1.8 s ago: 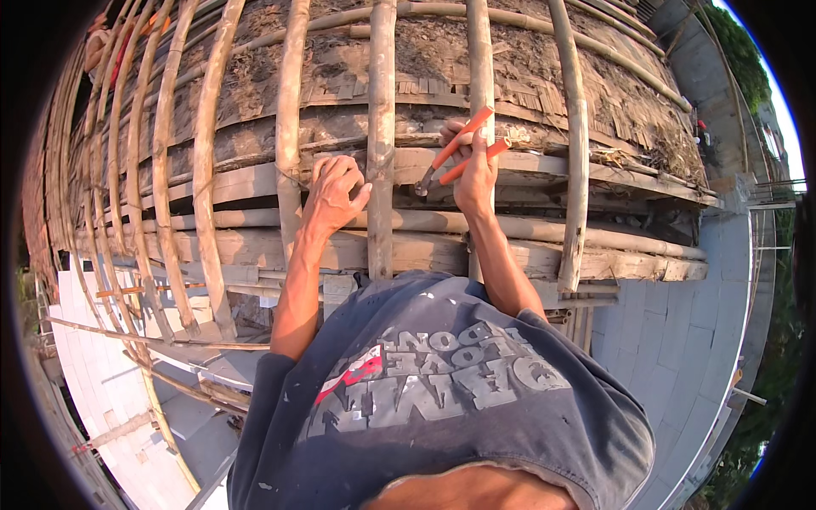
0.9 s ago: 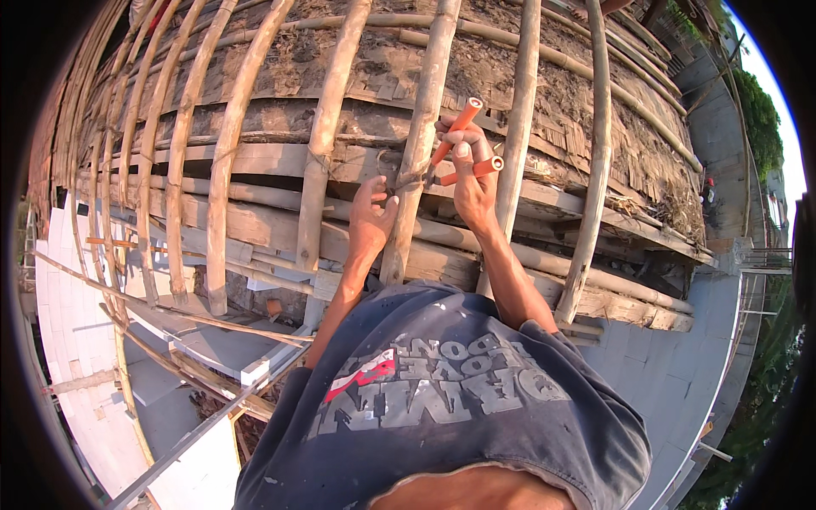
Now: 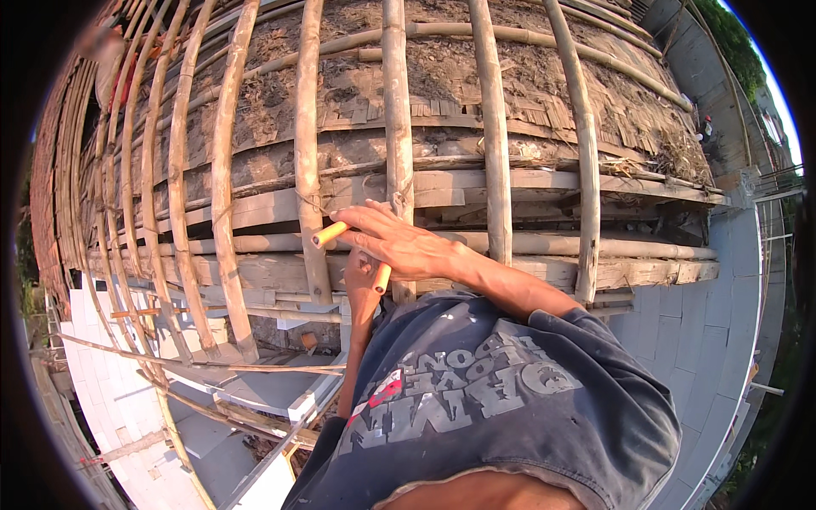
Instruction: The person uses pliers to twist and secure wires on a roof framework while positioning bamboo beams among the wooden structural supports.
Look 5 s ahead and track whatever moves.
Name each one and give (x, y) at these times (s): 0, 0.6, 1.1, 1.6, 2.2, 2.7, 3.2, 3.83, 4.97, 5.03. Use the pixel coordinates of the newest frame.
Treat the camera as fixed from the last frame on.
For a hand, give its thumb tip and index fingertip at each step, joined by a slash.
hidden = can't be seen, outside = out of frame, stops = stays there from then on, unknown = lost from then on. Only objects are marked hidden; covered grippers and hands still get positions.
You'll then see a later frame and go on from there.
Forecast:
orange-handled pliers: (369, 237) (367, 237) (369, 235) (367, 244) (357, 231) (380, 160) (364, 156) (353, 208) (412, 157) (436, 148)
left hand: (387, 256)/(372, 241) (306, 233)/(307, 219) (304, 237)/(304, 225) (340, 267)/(337, 252) (322, 258)/(308, 238) (414, 273)/(389, 266) (412, 273)/(388, 264) (403, 273)/(385, 260) (407, 275)/(381, 258) (412, 274)/(384, 255)
right hand: (371, 267)/(339, 235) (362, 278)/(326, 250) (370, 277)/(345, 271) (355, 265)/(336, 226) (336, 244)/(351, 225) (351, 157)/(370, 162) (342, 152)/(360, 152) (332, 224)/(336, 198) (391, 124)/(404, 141) (416, 123)/(421, 142)

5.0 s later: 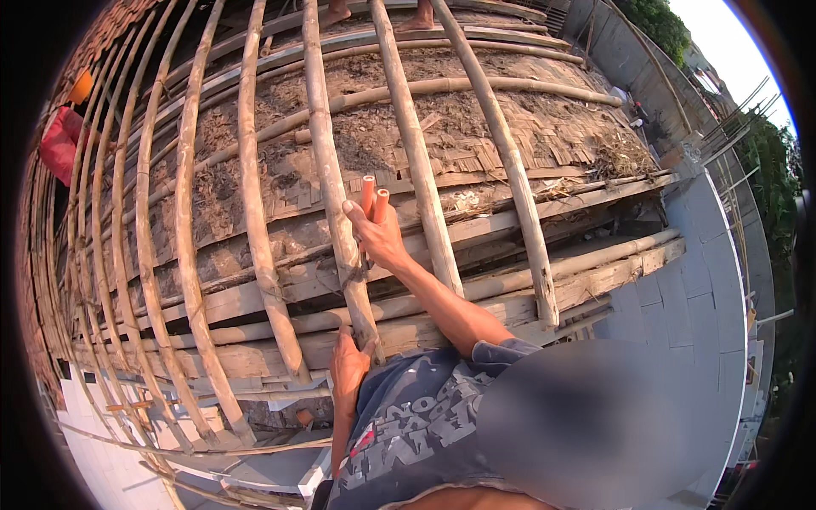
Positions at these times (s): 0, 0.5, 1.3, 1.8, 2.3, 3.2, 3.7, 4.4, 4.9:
orange-handled pliers: (371, 223) (382, 229) (319, 318) (318, 316) (323, 317) (325, 320) (315, 323) (313, 328) (393, 220)
left hand: (377, 342)/(347, 329) (374, 336)/(352, 336) (369, 333)/(350, 325) (304, 330)/(302, 318) (275, 313)/(273, 301) (274, 329)/(269, 317) (281, 339)/(277, 329) (281, 357)/(272, 340) (332, 327)/(321, 315)
right hand: (348, 203)/(356, 220) (392, 196)/(376, 214) (310, 350)/(293, 315) (306, 345)/(286, 312) (324, 355)/(305, 347) (339, 364)/(314, 361) (300, 345)/(273, 316) (296, 348)/(295, 335) (397, 174)/(394, 189)

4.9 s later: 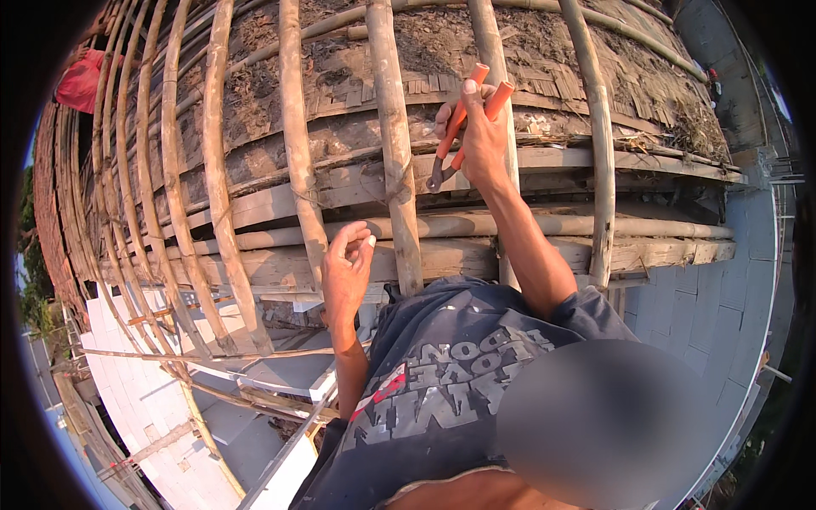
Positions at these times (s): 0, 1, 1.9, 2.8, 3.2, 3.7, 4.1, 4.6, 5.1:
orange-handled pliers: (460, 133) (562, 171) (615, 193) (615, 184) (618, 186) (617, 181) (618, 182) (619, 185) (617, 189)
left hand: (373, 241)/(363, 226) (384, 229)/(380, 222) (397, 223)/(385, 212) (411, 228)/(388, 208) (426, 231)/(391, 209) (427, 227)/(402, 218) stops
right hand: (471, 81)/(465, 97) (547, 161)/(554, 167) (602, 195)/(615, 198) (601, 192)/(616, 191) (603, 190)/(620, 192) (605, 190)/(621, 191) (607, 189)/(622, 187) (604, 191)/(621, 190) (603, 196)/(618, 196)

